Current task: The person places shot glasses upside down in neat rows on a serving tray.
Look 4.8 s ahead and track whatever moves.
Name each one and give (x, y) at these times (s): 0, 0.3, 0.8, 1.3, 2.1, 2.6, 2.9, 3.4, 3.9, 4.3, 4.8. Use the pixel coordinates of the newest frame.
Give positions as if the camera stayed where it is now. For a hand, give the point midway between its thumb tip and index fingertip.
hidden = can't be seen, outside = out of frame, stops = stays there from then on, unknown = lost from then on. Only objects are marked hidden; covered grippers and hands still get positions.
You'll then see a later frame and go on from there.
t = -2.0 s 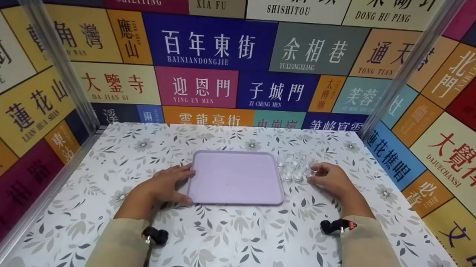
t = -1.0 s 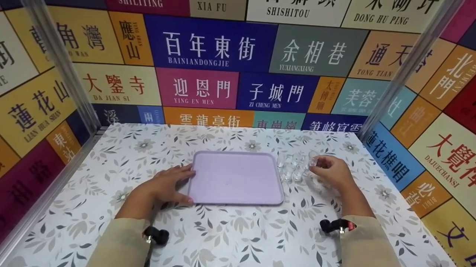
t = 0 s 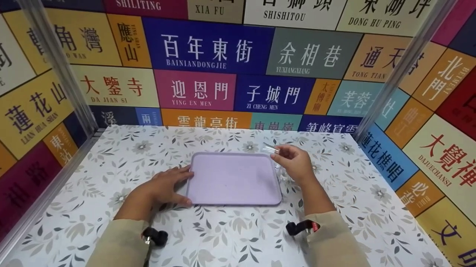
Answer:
clear shot glass: (271, 150) (252, 149) (228, 153) (206, 171) (201, 182) stops
right hand: (278, 148) (260, 148) (229, 149) (206, 165) (205, 172) (229, 164) (246, 158) (277, 154) (300, 150) (310, 149) (309, 159)

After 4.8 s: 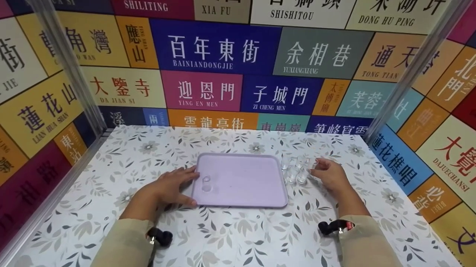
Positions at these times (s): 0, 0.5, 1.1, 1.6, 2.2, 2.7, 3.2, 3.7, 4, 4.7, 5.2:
clear shot glass: (313, 166) (313, 166) (319, 159) (312, 147) (281, 143) (250, 150) (232, 155) (220, 175) (219, 181) stops
right hand: (316, 161) (314, 165) (319, 159) (317, 146) (289, 141) (257, 146) (234, 152) (223, 168) (221, 173) (229, 167) (248, 156)

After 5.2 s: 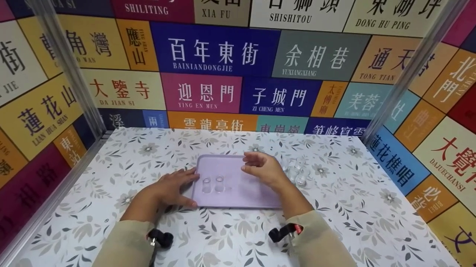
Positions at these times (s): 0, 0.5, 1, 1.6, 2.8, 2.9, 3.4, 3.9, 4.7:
clear shot glass: (300, 179) (300, 179) (300, 179) (300, 179) (302, 177) (302, 177) (306, 163) (289, 158) (252, 158)
right hand: (247, 157) (281, 152) (301, 153) (311, 161) (304, 174) (305, 173) (307, 160) (290, 154) (251, 155)

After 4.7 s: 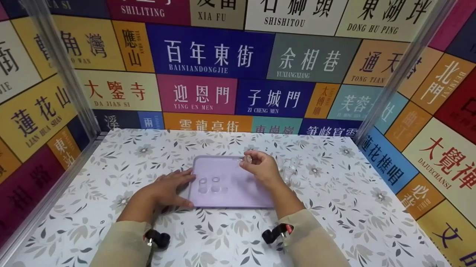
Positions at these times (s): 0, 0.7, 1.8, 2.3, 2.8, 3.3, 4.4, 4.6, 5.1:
clear shot glass: (248, 158) (229, 170) (226, 176) stops
right hand: (247, 155) (232, 164) (235, 162) (255, 155) (272, 154) (288, 156) (290, 170) (290, 174) (289, 174)

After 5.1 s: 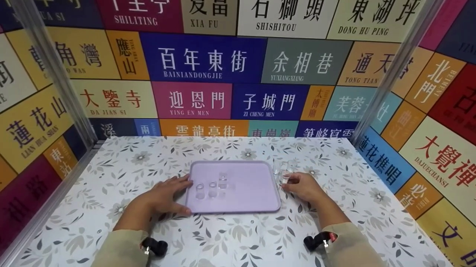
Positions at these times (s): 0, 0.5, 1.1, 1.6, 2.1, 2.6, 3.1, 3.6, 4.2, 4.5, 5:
clear shot glass: (284, 179) (283, 177) (280, 173) (273, 168) (261, 167) (250, 165) (242, 167) (238, 172) (236, 179) stops
right hand: (287, 177) (286, 175) (283, 170) (276, 168) (265, 165) (256, 164) (247, 164) (241, 166) (238, 173) (239, 172) (254, 161)

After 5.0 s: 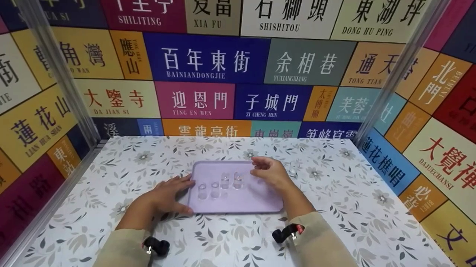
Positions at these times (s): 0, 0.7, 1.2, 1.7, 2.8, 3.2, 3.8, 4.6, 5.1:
clear shot glass: (296, 169) (296, 169) (296, 169) (296, 169) (294, 170) (295, 166) (290, 159) (270, 160) (260, 160)
right hand: (256, 162) (278, 154) (293, 153) (300, 156) (295, 166) (298, 165) (294, 157) (276, 158) (265, 157)

